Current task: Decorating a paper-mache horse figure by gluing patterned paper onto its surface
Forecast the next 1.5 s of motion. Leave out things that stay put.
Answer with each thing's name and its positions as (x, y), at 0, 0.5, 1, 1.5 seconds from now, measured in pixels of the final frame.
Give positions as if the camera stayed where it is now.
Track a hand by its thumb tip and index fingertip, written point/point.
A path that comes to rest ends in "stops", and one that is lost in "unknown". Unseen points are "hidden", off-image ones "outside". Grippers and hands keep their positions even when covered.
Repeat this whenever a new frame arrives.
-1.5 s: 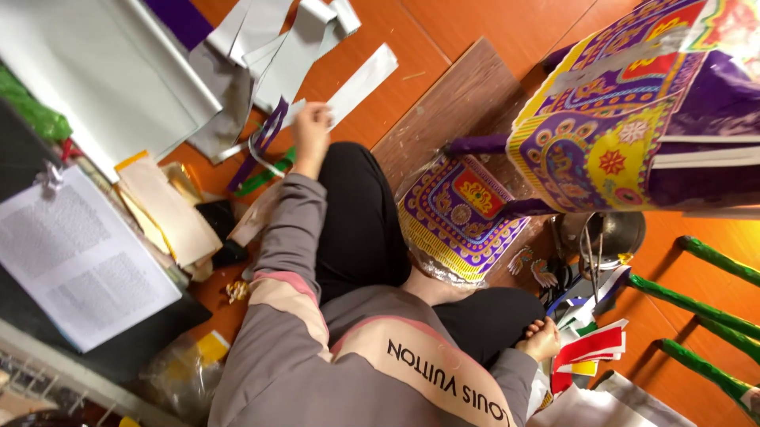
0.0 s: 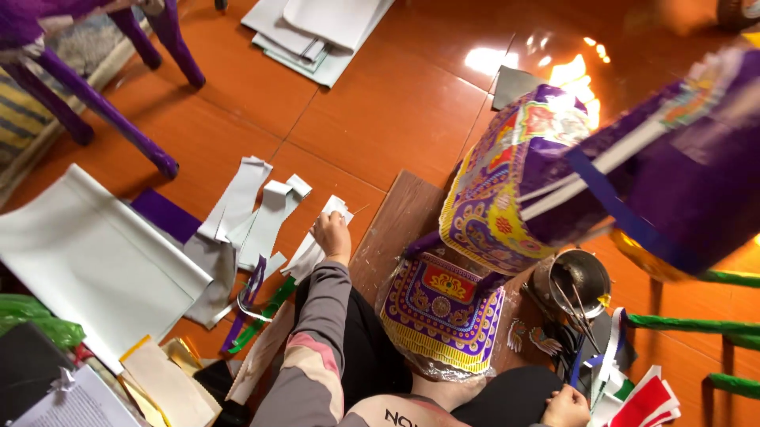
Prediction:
thin white paper strip: (323, 228) (388, 314) (471, 351) (468, 343)
left hand: (342, 219)/(340, 218) (442, 319)/(442, 319) (479, 348)/(471, 344) (465, 342)/(467, 334)
right hand: (569, 388)/(564, 386) (458, 326)/(462, 307) (476, 348)/(475, 347) (473, 342)/(472, 340)

